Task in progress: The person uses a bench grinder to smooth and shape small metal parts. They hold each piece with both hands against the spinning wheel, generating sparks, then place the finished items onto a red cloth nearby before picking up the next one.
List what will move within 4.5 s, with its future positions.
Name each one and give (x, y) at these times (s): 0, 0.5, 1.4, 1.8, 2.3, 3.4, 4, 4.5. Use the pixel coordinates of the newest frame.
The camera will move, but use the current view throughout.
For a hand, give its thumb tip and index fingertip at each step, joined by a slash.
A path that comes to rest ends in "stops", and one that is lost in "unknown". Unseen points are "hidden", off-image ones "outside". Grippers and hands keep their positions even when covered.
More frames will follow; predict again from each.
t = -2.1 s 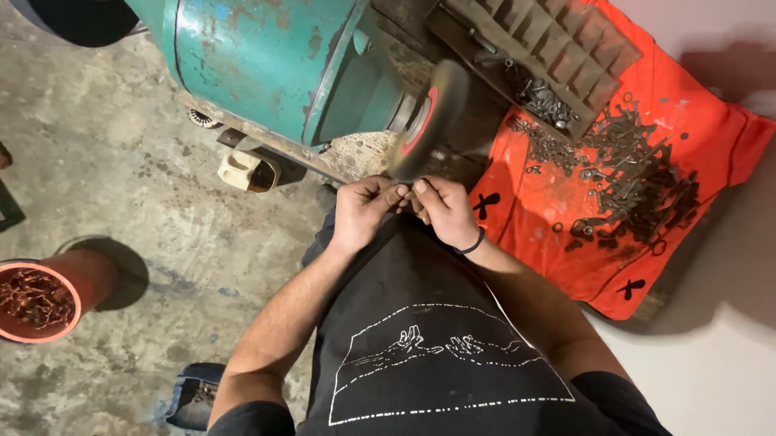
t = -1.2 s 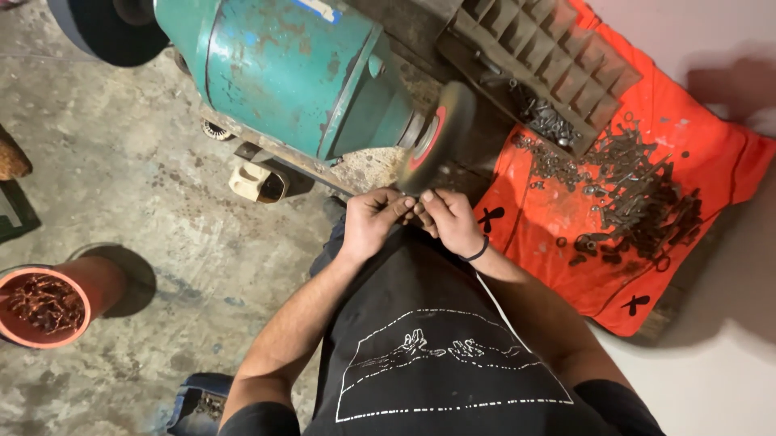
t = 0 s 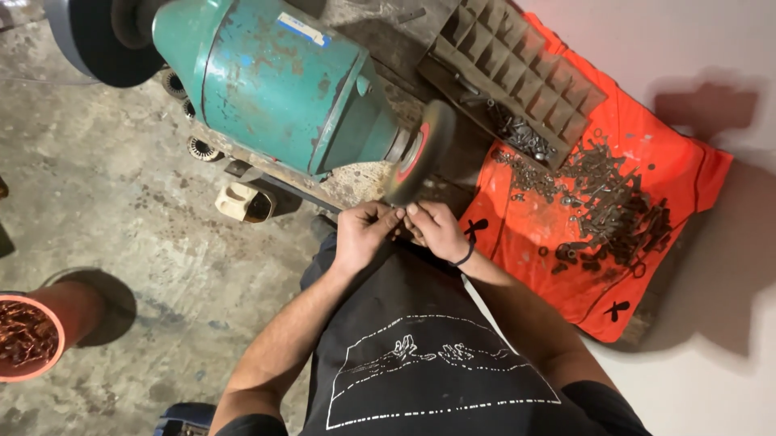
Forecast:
left hand: (399, 211)/(394, 226) (394, 218)/(391, 230) (394, 213)/(397, 217) (392, 214)/(396, 217) (391, 208)/(396, 207) (395, 207)/(396, 211) (392, 209)/(391, 212) (398, 204)/(397, 210)
right hand: (412, 207)/(410, 227) (405, 216)/(403, 224) (404, 214)/(400, 222) (403, 214)/(402, 218) (398, 215)/(388, 219) (403, 214)/(392, 221) (398, 217)/(388, 227) (404, 212)/(396, 222)

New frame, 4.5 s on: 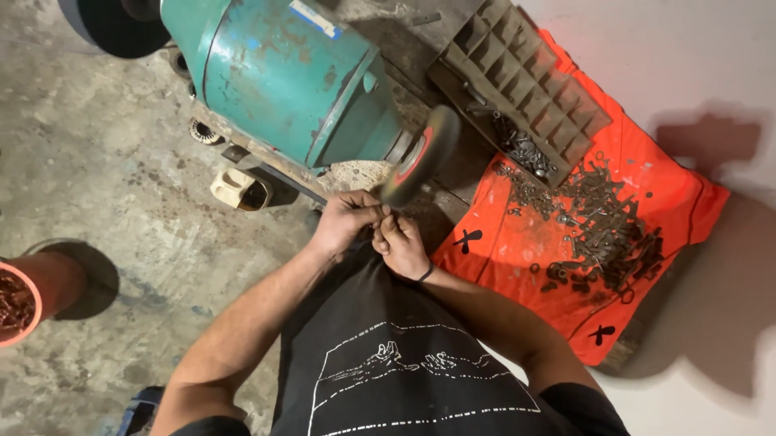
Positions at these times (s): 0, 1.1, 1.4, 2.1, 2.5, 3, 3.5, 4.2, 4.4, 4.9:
small metal bolt: (390, 210) (378, 234) (382, 227) stops
left hand: (382, 208)/(381, 215) (364, 245)/(358, 230) (366, 232)/(361, 226) (372, 220)/(372, 217) (375, 218)/(371, 221) (377, 217)/(373, 216) (374, 218)/(373, 216) (373, 213)/(364, 228) (371, 214)/(364, 228) (376, 220)/(370, 226)
right hand: (390, 216)/(381, 225) (392, 240)/(388, 235) (392, 233)/(386, 232) (393, 228)/(387, 230) (395, 226)/(389, 234) (399, 225)/(392, 237) (392, 227)/(388, 227) (394, 227)/(390, 236) (391, 230)/(389, 227) (394, 228)/(392, 228)

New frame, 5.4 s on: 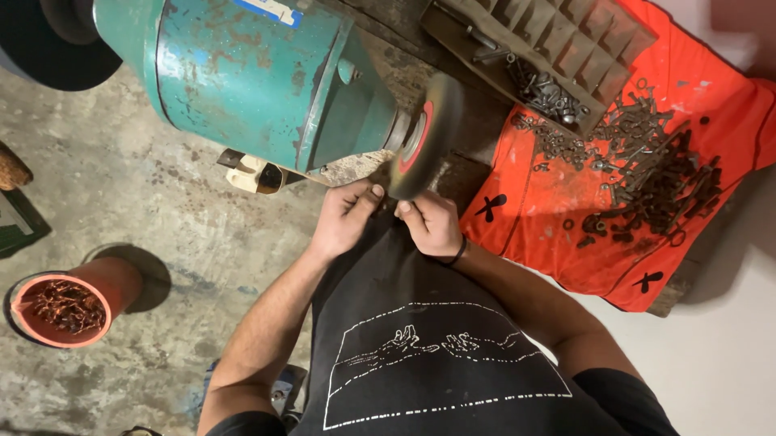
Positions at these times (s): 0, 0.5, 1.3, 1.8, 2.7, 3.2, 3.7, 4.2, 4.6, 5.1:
small metal bolt: (390, 197) (389, 201) (388, 200) (386, 199) (397, 200) (399, 200) (403, 197) (404, 197) (409, 198) (408, 203)
left hand: (378, 190)/(379, 207) (378, 202)/(374, 197) (378, 189)/(384, 201) (374, 190)/(378, 202) (385, 197)/(389, 204) (385, 199)/(389, 202) (387, 196)/(392, 202) (388, 198)/(389, 205) (393, 200)/(398, 209) (396, 212)/(396, 210)
right hand: (402, 201)/(401, 205) (401, 201)/(400, 193) (404, 199)/(401, 200) (399, 200)/(399, 194) (411, 200)/(407, 199) (409, 197)/(409, 193) (413, 200)/(418, 190) (413, 202)/(420, 191) (419, 202)/(424, 191) (419, 209)/(423, 198)

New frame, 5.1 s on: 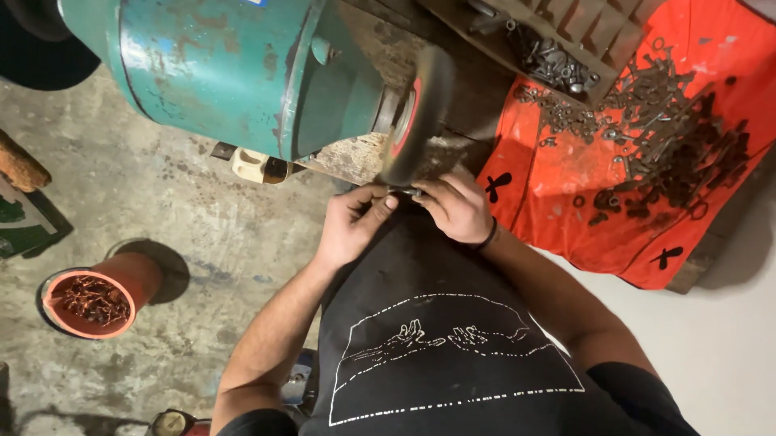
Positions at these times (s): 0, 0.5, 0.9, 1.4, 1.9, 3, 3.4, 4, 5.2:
left hand: (393, 200)/(394, 197) (386, 187)/(391, 187) (394, 184)/(397, 196) (392, 187)/(395, 196) (392, 186)/(396, 194) (395, 189)/(397, 199) (387, 188)/(389, 197) (387, 189)/(389, 196) (394, 197)/(396, 195)

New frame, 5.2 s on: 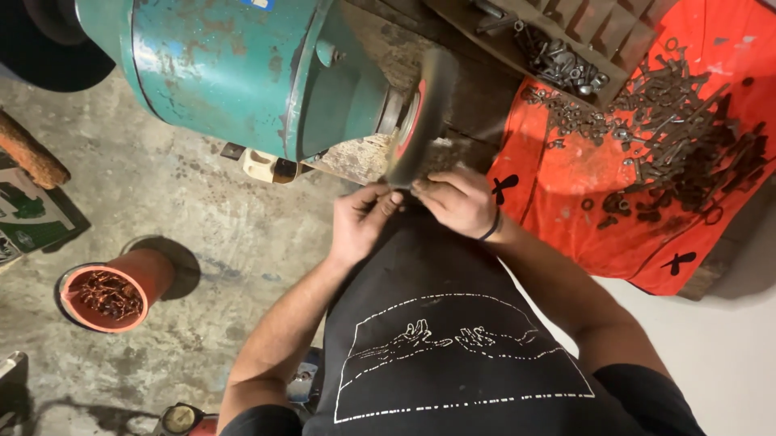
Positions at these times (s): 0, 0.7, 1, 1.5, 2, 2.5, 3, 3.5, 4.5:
small metal bolt: (406, 189) (401, 185) (404, 183) (393, 191) (393, 230) (273, 242) (241, 209) (286, 200) (272, 205)
left hand: (398, 197)/(399, 195) (397, 189)/(395, 187) (400, 185)/(399, 187) (386, 195)/(386, 187) (388, 234)/(389, 229) (271, 251)/(287, 246) (236, 222)/(254, 235) (278, 214)/(294, 229) (266, 220)/(275, 231)
right hand: (416, 190)/(419, 182) (398, 197)/(396, 197) (403, 194)/(406, 197) (399, 201)/(399, 192) (389, 237)/(384, 223) (271, 252)/(262, 245) (241, 219)/(227, 214) (290, 205)/(276, 202) (277, 212)/(270, 203)

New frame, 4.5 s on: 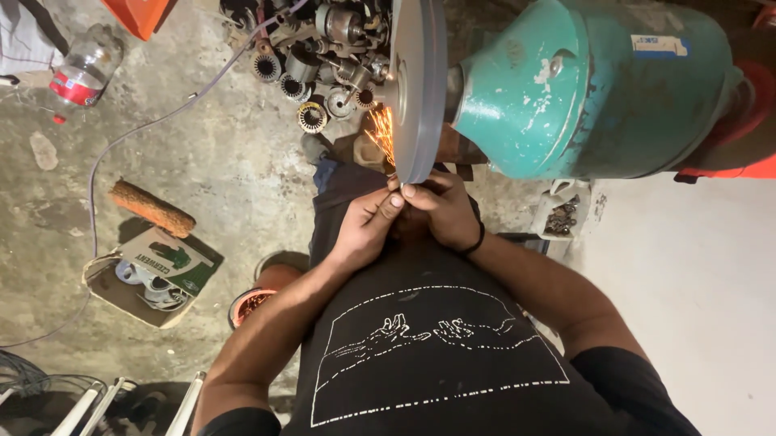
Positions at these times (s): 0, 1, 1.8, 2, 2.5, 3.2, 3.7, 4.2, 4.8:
small metal bolt: (400, 185) (407, 182) (411, 184) (411, 183) (410, 181) (412, 179) (429, 210) (433, 222) (431, 204)
left hand: (399, 200)/(408, 209) (408, 198)/(412, 211) (412, 201)/(416, 213) (412, 201)/(417, 212) (413, 199)/(418, 210) (414, 196)/(418, 208) (404, 216)/(397, 198) (424, 232)/(420, 216) (412, 212)/(410, 194)
right hand: (407, 190)/(397, 184) (414, 185)/(403, 182) (418, 188)/(406, 183) (417, 187)/(406, 183) (418, 186)/(406, 181) (419, 182)/(406, 178) (426, 212)/(423, 200) (429, 213)/(433, 202) (426, 212)/(429, 195)

